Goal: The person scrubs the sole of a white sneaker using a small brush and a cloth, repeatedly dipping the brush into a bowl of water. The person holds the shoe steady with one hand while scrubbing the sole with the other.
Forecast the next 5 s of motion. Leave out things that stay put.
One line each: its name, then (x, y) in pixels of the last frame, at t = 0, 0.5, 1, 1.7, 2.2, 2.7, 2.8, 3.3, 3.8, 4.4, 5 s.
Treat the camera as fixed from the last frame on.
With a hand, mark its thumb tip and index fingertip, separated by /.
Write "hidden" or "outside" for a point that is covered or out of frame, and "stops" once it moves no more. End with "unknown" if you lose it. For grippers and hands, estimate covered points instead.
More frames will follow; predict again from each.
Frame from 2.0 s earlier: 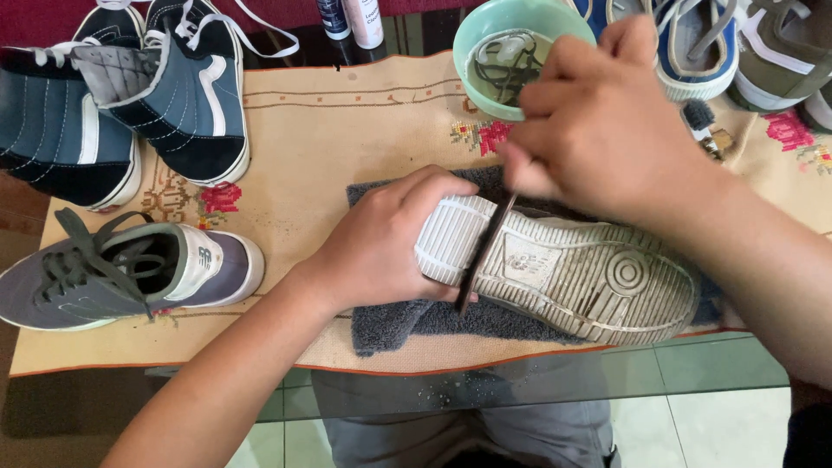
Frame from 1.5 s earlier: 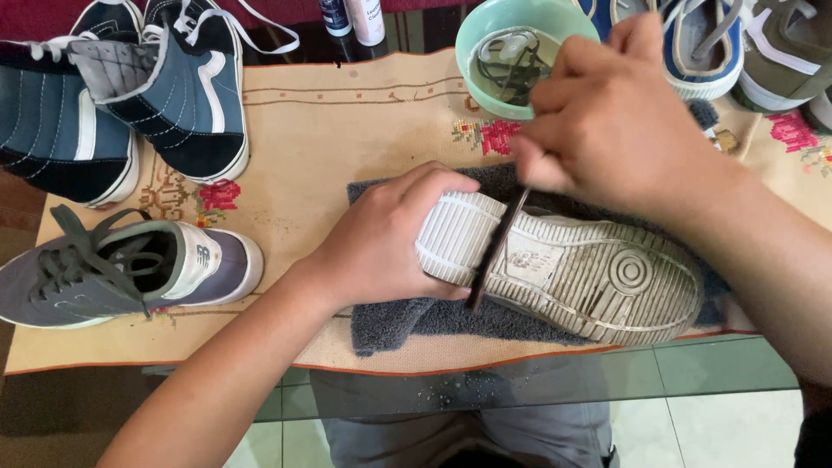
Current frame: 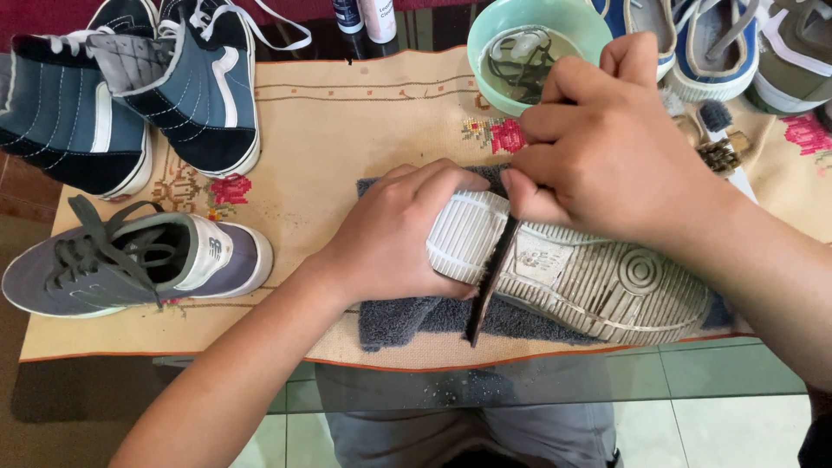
thin dark scrubbing brush: (497, 265) (483, 288) (485, 293) (535, 188) (527, 207) (494, 266) (494, 271) (500, 240) (527, 188) (536, 177) (523, 197)
right hand: (495, 167)/(558, 174) (482, 200)/(535, 203) (486, 191)/(544, 200) (543, 103)/(590, 121) (532, 118)/(586, 133) (492, 173)/(551, 177) (492, 170)/(547, 177) (499, 145)/(558, 159) (537, 101)/(589, 119) (555, 80)/(609, 104) (534, 105)/(591, 121)

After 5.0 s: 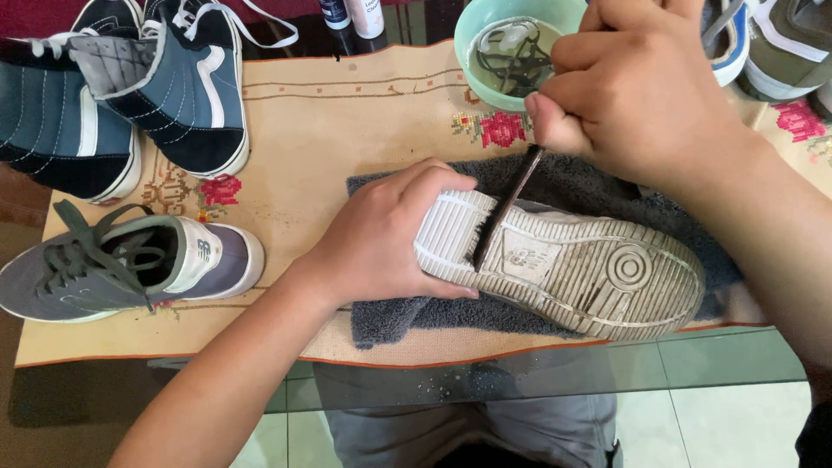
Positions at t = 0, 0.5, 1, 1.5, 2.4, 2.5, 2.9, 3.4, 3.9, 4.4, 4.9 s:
white sneaker with dirty ribbed sole: (559, 265) (558, 266) (558, 265) (559, 266) (558, 267) (559, 266) (558, 264) (556, 291) (559, 267) stops
thin dark scrubbing brush: (512, 192) (516, 176) (505, 206) (514, 190) (511, 189) (497, 218) (506, 199) (482, 290) (521, 224) stops
right hand: (520, 99)/(578, 113) (526, 87)/(580, 104) (507, 111)/(567, 127) (524, 92)/(581, 108) (519, 96)/(576, 112) (498, 120)/(562, 126) (508, 116)/(559, 113) (480, 226)/(539, 224) (544, 141)/(602, 159) (535, 146)/(595, 161) (539, 134)/(600, 153)

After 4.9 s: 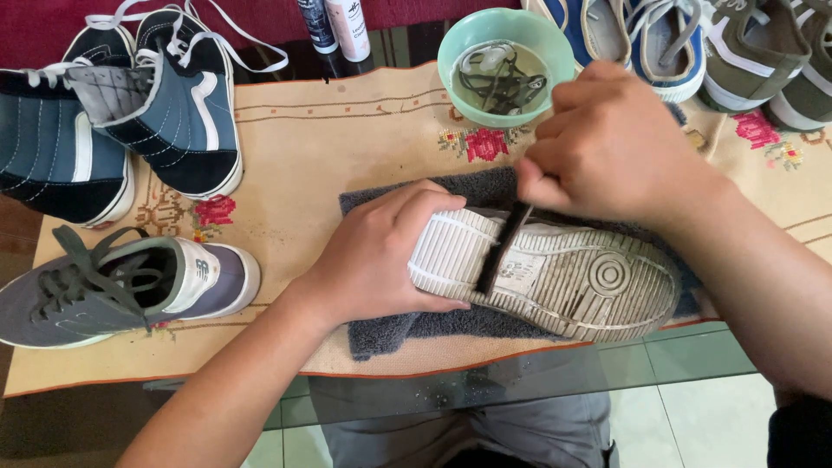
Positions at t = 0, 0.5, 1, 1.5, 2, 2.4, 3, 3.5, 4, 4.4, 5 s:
thin dark scrubbing brush: (508, 233) (510, 226) (497, 252) (515, 203) (488, 268) (489, 272) (509, 233) (499, 209) (495, 251) (497, 265) (493, 270)
right hand: (520, 149)/(577, 164) (512, 152)/(568, 164) (498, 170)/(556, 175) (521, 132)/(579, 145) (491, 185)/(548, 189) (488, 189)/(545, 193) (510, 162)/(570, 166) (467, 141)/(532, 129) (466, 176)/(521, 174) (461, 190)/(512, 186) (457, 192)/(513, 188)

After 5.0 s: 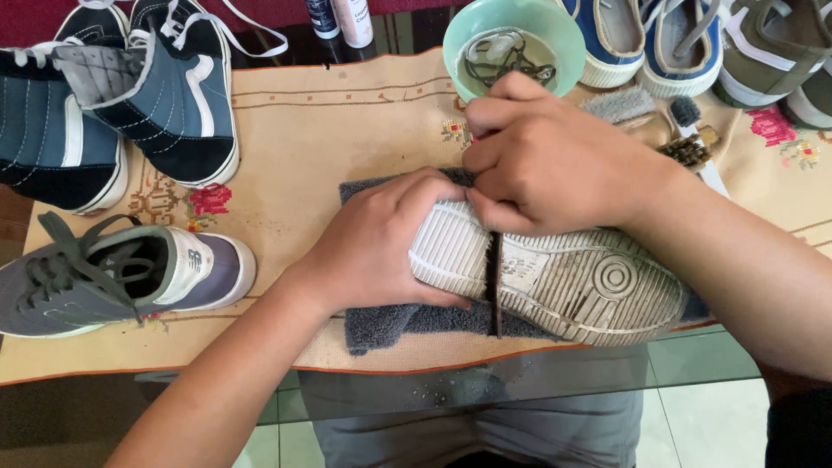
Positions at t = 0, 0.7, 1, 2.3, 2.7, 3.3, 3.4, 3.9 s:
thin dark scrubbing brush: (495, 269) (496, 264) (499, 250) (496, 267) (491, 274) (534, 169) (514, 170) (545, 217)
right hand: (460, 188)/(518, 185) (465, 187)/(519, 181) (460, 182)/(514, 177) (457, 191)/(516, 186) (452, 200)/(509, 193) (550, 56)/(605, 79) (538, 104)/(592, 114) (593, 174)/(622, 182)

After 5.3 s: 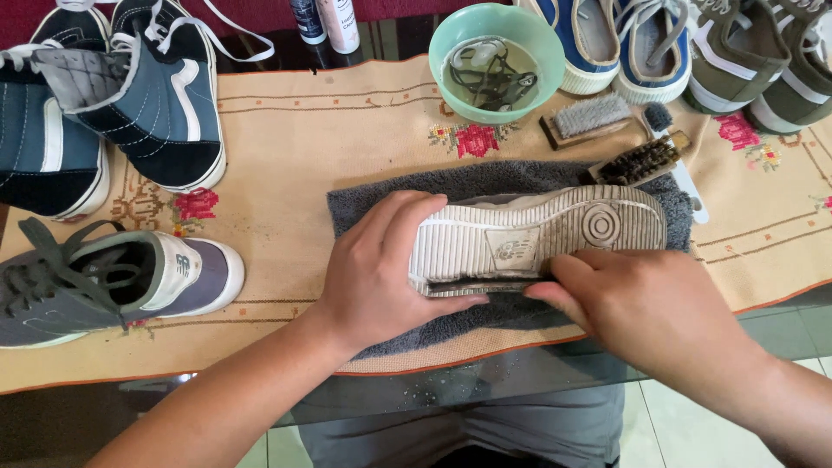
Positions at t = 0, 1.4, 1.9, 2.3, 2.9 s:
thin dark scrubbing brush: (489, 282) (513, 275) (534, 270) (525, 272) (585, 279)
right hand: (539, 295)/(588, 294) (558, 285)/(606, 283) (589, 283)/(635, 283) (581, 290)/(620, 291) (629, 298)/(680, 307)

